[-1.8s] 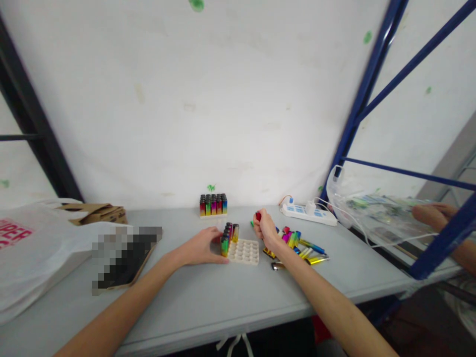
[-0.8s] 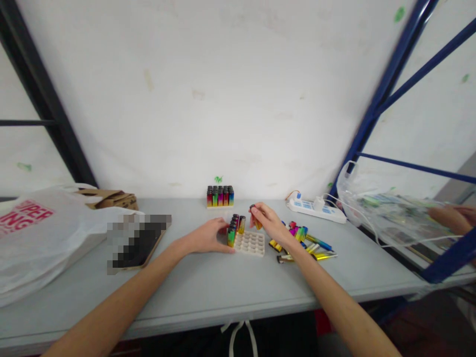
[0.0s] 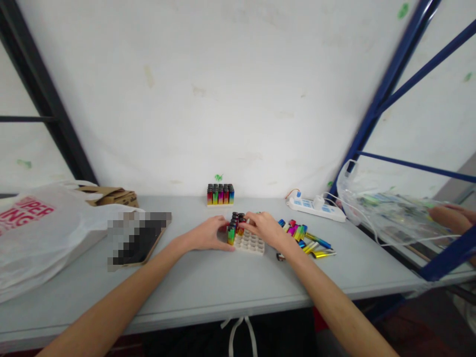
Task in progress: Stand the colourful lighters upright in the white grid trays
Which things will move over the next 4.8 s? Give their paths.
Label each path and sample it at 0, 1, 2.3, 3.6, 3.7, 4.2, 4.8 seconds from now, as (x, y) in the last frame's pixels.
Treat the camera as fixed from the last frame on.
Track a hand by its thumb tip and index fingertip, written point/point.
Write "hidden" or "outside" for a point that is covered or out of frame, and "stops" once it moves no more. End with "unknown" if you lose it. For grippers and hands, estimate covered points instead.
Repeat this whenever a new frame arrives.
green and gold lighter: hidden (263, 204) (257, 211) (240, 228) stops
blue and gold lighter: hidden hidden hidden hidden hidden (273, 229) (271, 200)
right hand: (240, 225)/(245, 227) (261, 196)/(259, 205) (257, 200)/(251, 216) (262, 213)/(267, 210) (263, 216)/(268, 212) (278, 230)/(275, 224) (274, 193)/(271, 191)

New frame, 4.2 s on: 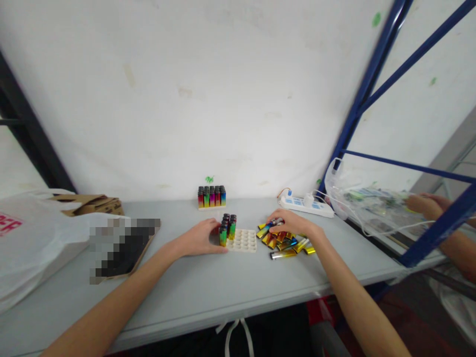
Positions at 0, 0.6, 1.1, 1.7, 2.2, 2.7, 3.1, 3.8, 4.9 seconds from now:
blue and gold lighter: (265, 229) (262, 200) (250, 210) (248, 214) (248, 215) (245, 217) (232, 233) stops
right hand: (270, 230)/(266, 224) (265, 194)/(262, 192) (249, 197)/(248, 216) (246, 205)/(249, 222) (246, 204)/(248, 221) (237, 221)/(242, 222) (228, 237)/(234, 236) (265, 224)/(264, 221) unknown

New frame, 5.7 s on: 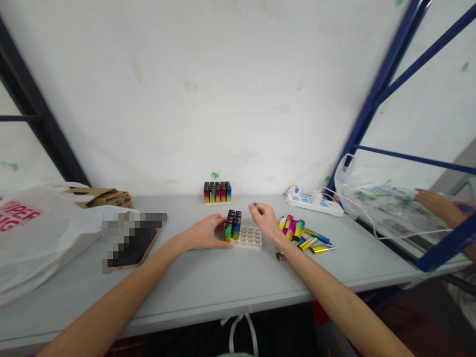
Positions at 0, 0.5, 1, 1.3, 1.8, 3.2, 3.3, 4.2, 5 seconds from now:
silver and gold lighter: (256, 207) (254, 206) (237, 233) stops
red and gold lighter: hidden hidden hidden hidden hidden (258, 205) (258, 206) (257, 210) (252, 215)
right hand: (249, 205)/(256, 218) (247, 205)/(250, 212) (238, 228)/(246, 234) (236, 233)/(243, 235) (235, 235)/(241, 238) (252, 202)/(254, 211) (251, 203)/(256, 216) (249, 208)/(256, 219) (248, 208)/(251, 216)

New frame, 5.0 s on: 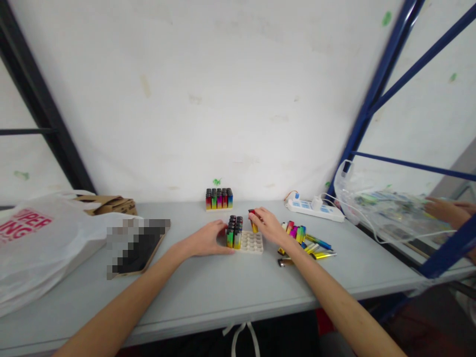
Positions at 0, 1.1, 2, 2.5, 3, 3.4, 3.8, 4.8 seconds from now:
silver and gold lighter: hidden (272, 222) (263, 213) (260, 210) (247, 230) stops
red and gold lighter: hidden hidden hidden hidden hidden hidden (288, 232) (264, 215)
right hand: (250, 213)/(253, 222) (270, 224)/(271, 219) (258, 211)/(265, 222) (255, 209)/(256, 218) (246, 224)/(253, 232) (257, 217)/(261, 224) (285, 222)/(287, 219) (256, 213)/(263, 223)

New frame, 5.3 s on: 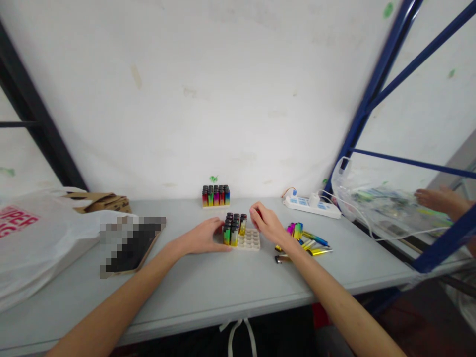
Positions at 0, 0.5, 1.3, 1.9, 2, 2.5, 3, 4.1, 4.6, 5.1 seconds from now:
red and gold lighter: (259, 213) (267, 235) (258, 215) (243, 229) stops
magenta and gold lighter: hidden (280, 245) (280, 245) (280, 245) (280, 245) (280, 245) (264, 218) (265, 212) (261, 209) (248, 229)
right hand: (251, 211)/(252, 218) (265, 202)/(264, 209) (258, 214)/(256, 212) (243, 232)/(248, 235) (248, 228)/(254, 233) (270, 234)/(274, 227) (259, 221)/(263, 224) (254, 209)/(264, 221) (254, 209)/(255, 217) (246, 226)/(253, 234)

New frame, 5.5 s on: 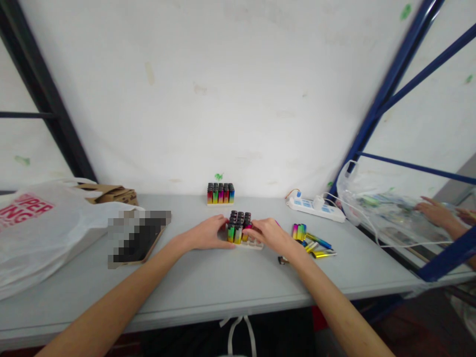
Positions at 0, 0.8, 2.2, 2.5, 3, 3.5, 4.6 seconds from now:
magenta and gold lighter: (295, 232) (295, 232) (271, 214) (270, 215) (270, 214) (252, 234) (246, 236)
right hand: (244, 230)/(252, 236) (245, 236)/(254, 238) (264, 213)/(269, 223) (260, 212)/(267, 225) (262, 211)/(265, 220) (249, 230)/(256, 237) (265, 223)/(272, 228)

